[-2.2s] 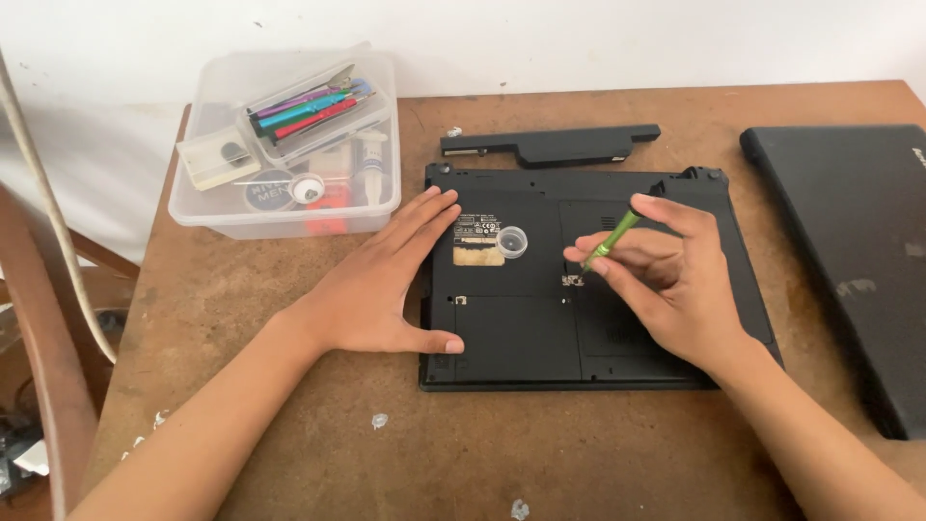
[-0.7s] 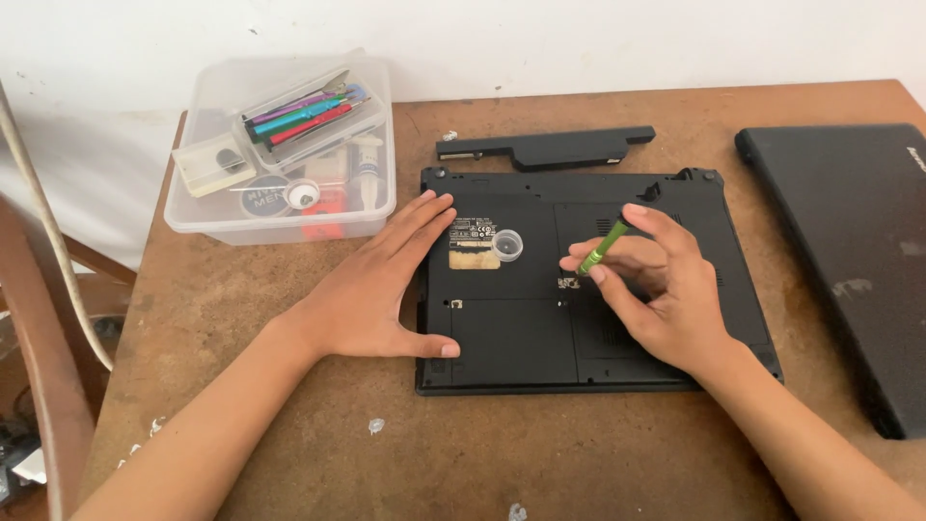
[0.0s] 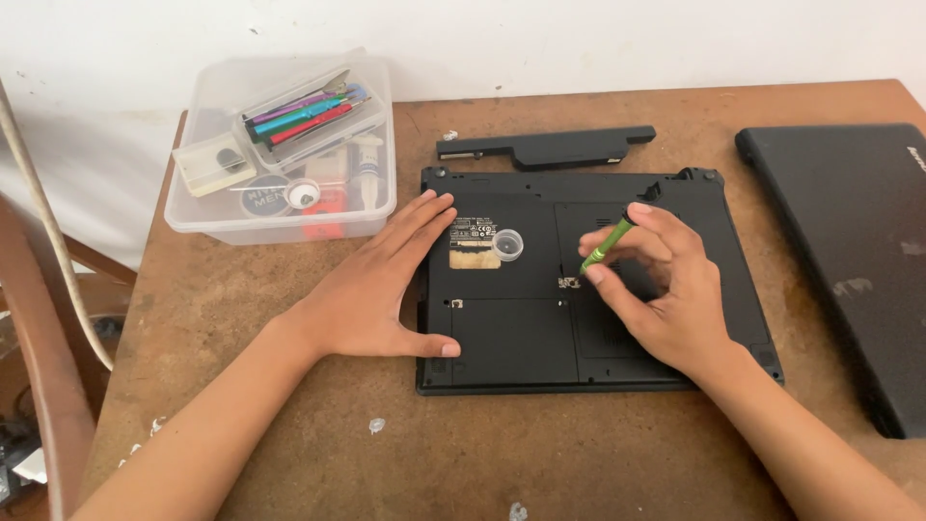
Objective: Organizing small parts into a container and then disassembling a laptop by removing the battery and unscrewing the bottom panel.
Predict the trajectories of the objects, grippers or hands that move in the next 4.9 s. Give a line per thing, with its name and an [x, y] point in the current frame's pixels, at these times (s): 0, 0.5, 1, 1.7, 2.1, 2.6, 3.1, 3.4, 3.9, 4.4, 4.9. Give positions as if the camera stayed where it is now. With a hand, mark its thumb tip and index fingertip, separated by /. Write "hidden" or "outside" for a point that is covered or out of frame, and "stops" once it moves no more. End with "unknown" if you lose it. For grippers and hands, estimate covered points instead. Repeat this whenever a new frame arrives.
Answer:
green precision screwdriver: [608, 243] [607, 245] [615, 237] [612, 244] [615, 242] [614, 240] [631, 231] [640, 216] [582, 177] [567, 182] [722, 124]
tiny laptop screw: hidden hidden hidden hidden hidden hidden [576, 279] [582, 268] [522, 224] [507, 231] hidden
right hand: [596, 269]/[635, 210] [606, 263]/[635, 216] [599, 262]/[643, 208] [599, 266]/[639, 220] [595, 276]/[643, 212] [596, 273]/[641, 211] [613, 256]/[676, 189] [619, 242]/[698, 163] [537, 220]/[544, 171] [513, 231]/[528, 174] [667, 173]/[661, 148]

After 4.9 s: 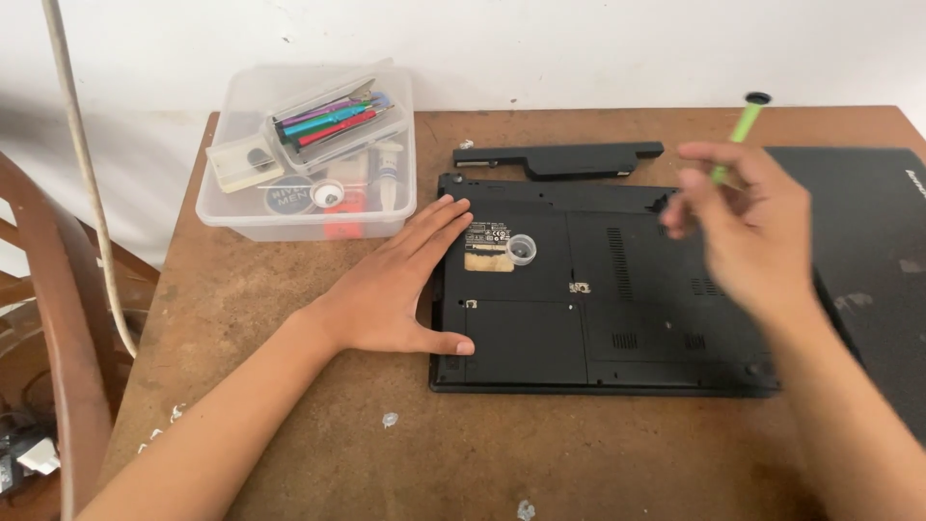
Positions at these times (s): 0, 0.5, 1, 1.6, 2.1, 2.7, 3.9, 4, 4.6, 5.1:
green precision screwdriver: [735, 139] [755, 218] [746, 253] [915, 205] [741, 276] [730, 301] [723, 313] [720, 309] [718, 301] [723, 307]
left hand: [474, 351]/[468, 215] [483, 348]/[477, 214] [555, 348]/[541, 235] [603, 384]/[637, 342] [566, 378]/[599, 329] [559, 368]/[589, 328] stops
right hand: [681, 183]/[676, 160] [751, 269]/[704, 249] [734, 278]/[779, 185] [884, 214]/[897, 198] [715, 297]/[783, 236] [692, 324]/[773, 271] [709, 338]/[749, 284] [715, 331]/[748, 278] [713, 325]/[747, 262] [714, 327]/[756, 274]

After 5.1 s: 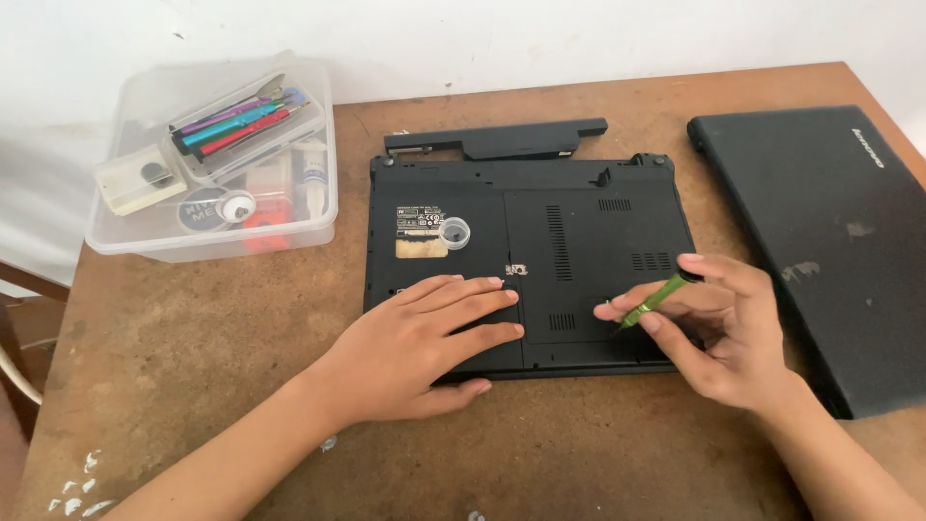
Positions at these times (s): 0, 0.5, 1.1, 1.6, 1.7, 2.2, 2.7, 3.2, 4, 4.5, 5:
green precision screwdriver: [651, 301] [655, 310] [653, 308] [646, 308] [648, 313] [641, 312] [641, 293] [660, 269] [568, 249] [458, 175] [717, 120]
left hand: [488, 381]/[517, 332] [486, 381]/[515, 333] [484, 382]/[513, 333] [483, 383]/[513, 333] [484, 381]/[513, 334] [486, 381]/[515, 334] [486, 382]/[515, 333] [485, 382]/[514, 333] [477, 387]/[506, 336] [459, 340]/[439, 344] [454, 316]/[445, 324]
right hand: [646, 321]/[679, 266] [634, 334]/[678, 283] [637, 330]/[680, 279] [649, 326]/[677, 276] [641, 338]/[679, 278] [638, 337]/[669, 278] [645, 326]/[669, 243] [667, 306]/[635, 322] [572, 296]/[574, 305] [464, 219]/[461, 217] [686, 133]/[775, 70]

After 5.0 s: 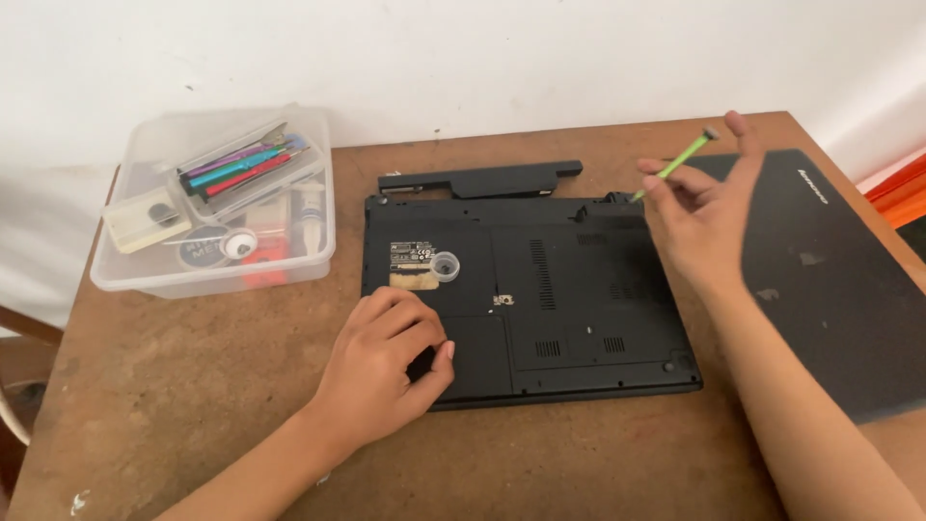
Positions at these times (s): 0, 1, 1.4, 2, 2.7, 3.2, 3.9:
green precision screwdriver: [674, 164] [640, 163] [642, 166] [637, 164] [625, 163] [634, 160] [638, 161]
right hand: [649, 175]/[718, 123] [609, 174]/[663, 136] [613, 173]/[667, 139] [609, 174]/[658, 135] [616, 177]/[644, 134] [624, 177]/[664, 121] [618, 175]/[666, 125]

